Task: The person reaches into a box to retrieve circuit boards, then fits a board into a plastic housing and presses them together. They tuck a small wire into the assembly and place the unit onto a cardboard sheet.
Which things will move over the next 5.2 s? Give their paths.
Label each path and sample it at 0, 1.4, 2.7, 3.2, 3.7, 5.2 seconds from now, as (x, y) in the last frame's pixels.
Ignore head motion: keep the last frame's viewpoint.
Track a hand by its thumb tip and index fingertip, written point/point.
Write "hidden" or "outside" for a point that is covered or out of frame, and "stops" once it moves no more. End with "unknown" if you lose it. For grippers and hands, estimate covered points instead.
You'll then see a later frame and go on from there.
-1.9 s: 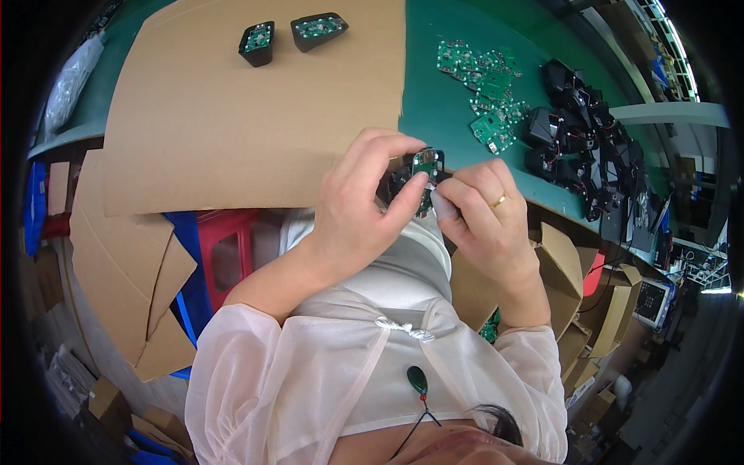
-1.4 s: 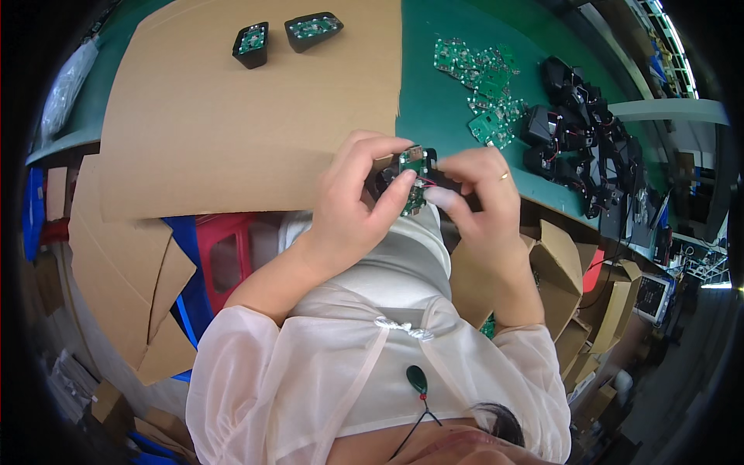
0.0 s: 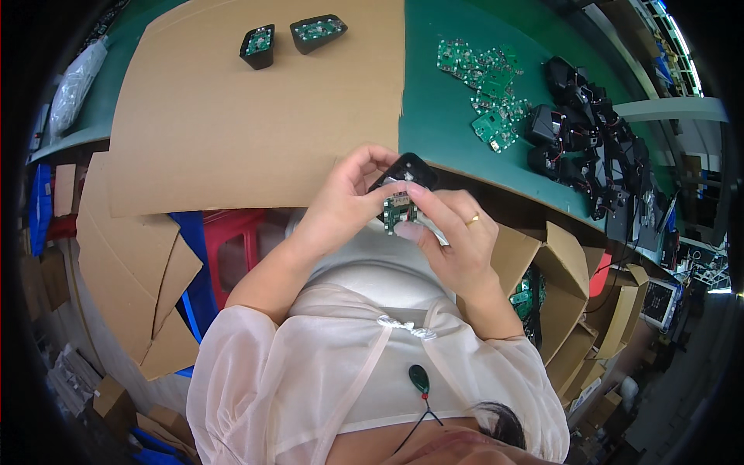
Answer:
black plastic housing: (405, 179) (416, 170) (414, 145) (309, 82) (332, 54) (332, 54)
green circuit board: (399, 210) (420, 172) (413, 145) (309, 81) (330, 52) (330, 52)
black plastic housing: hidden hidden hidden (578, 74) (556, 72) (444, 128)
left hand: (405, 184)/(402, 160) (412, 182)/(406, 144) (402, 153)/(397, 118) (293, 78)/(287, 71) (302, 84)/(300, 68) (437, 134)/(428, 114)
right hand: (408, 220)/(411, 192) (425, 185)/(430, 178) (408, 169)/(423, 131) (520, 89)/(533, 82) (557, 85)/(566, 75) (548, 102)/(552, 97)

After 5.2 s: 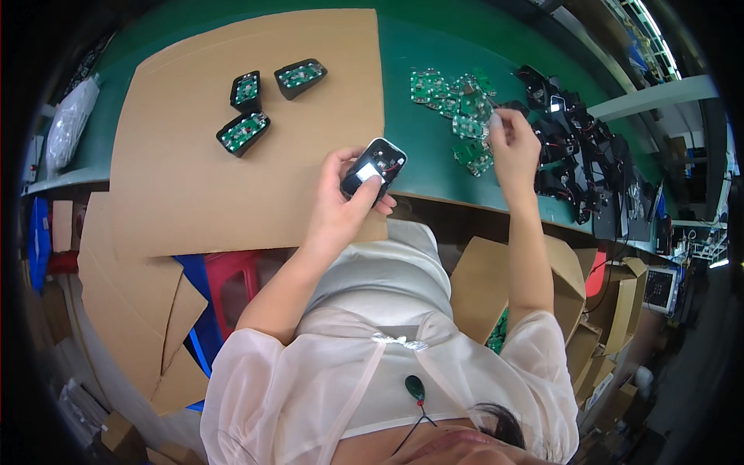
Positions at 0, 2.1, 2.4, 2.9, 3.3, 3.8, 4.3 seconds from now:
black plastic housing: (373, 171) (406, 191) (406, 182) (429, 198) (458, 180) (477, 186) (490, 187)
green circuit board: (477, 120) (409, 193) (421, 179) (444, 197) (456, 186) (471, 183) (481, 181)
left hand: (377, 174)/(369, 154) (404, 187)/(403, 161) (417, 198)/(423, 186) (445, 189)/(443, 184) (448, 188)/(443, 151) (458, 195)/(464, 159) (467, 192)/(480, 160)
right hand: (496, 118)/(500, 112) (434, 192)/(438, 185) (446, 201)/(443, 189) (455, 192)/(458, 186) (472, 200)/(479, 189) (482, 209)/(486, 194) (488, 214)/(491, 199)

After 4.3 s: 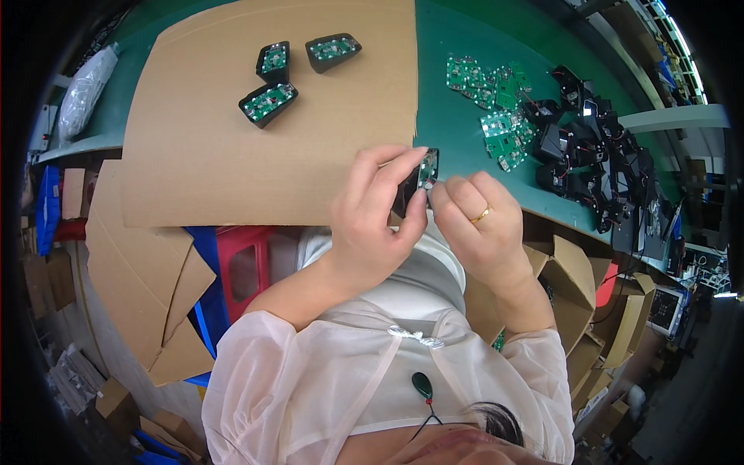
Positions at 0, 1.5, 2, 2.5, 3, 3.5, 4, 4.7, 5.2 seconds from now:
black plastic housing: (413, 183) (431, 190) (424, 185) (424, 187) (428, 188) (442, 188) (454, 190) (454, 187) (197, 74)
green circuit board: (428, 174) (419, 216) (430, 216) (440, 208) (451, 210) (458, 195) (456, 192) (457, 186) (198, 71)
left hand: (413, 187)/(423, 150) (428, 200)/(434, 174) (423, 181)/(424, 172) (433, 187)/(420, 167) (440, 184)/(428, 169) (447, 183)/(441, 166) (452, 188)/(446, 169) (461, 190)/(455, 161) (190, 65)/(188, 65)
right hand: (440, 214)/(442, 197) (444, 232)/(450, 207) (437, 227)/(446, 211) (444, 222)/(451, 210) (460, 215)/(468, 200) (466, 203)/(474, 197) (469, 202)/(474, 189) (463, 203)/(475, 167) (583, 110)/(582, 97)

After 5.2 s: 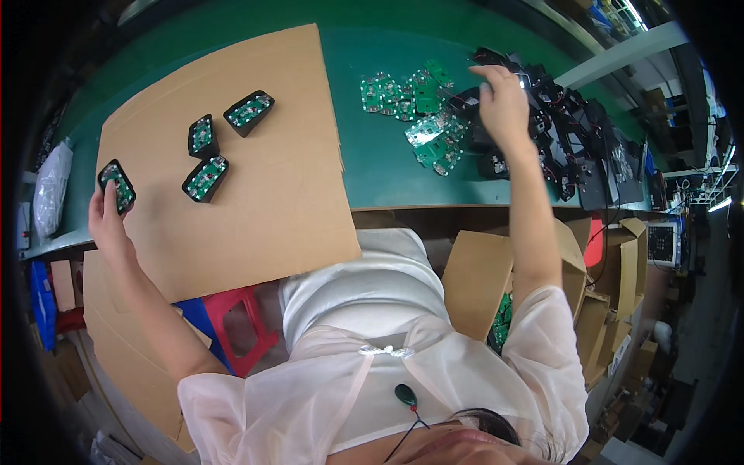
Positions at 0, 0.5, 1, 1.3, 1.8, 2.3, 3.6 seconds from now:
black plastic housing: (116, 187) (137, 179) stops
green circuit board: (115, 186) (135, 177) stops
black plastic housing: (467, 102) (476, 95) (368, 174) (366, 188) (369, 198) (376, 190) (400, 198)
green circuit board: hidden hidden hidden hidden (435, 84) (443, 81) (404, 191)
left hand: (108, 181)/(109, 178) (120, 175)/(110, 162) (371, 180)/(353, 144) (370, 197)/(360, 170) (364, 193)/(369, 178) (376, 185)/(381, 175) (396, 193)/(393, 173)
right hand: (481, 83)/(476, 68) (493, 84)/(496, 84) (409, 178)/(419, 157) (385, 197)/(376, 182) (457, 88)/(436, 72) (450, 85)/(443, 70) (419, 199)/(423, 168)

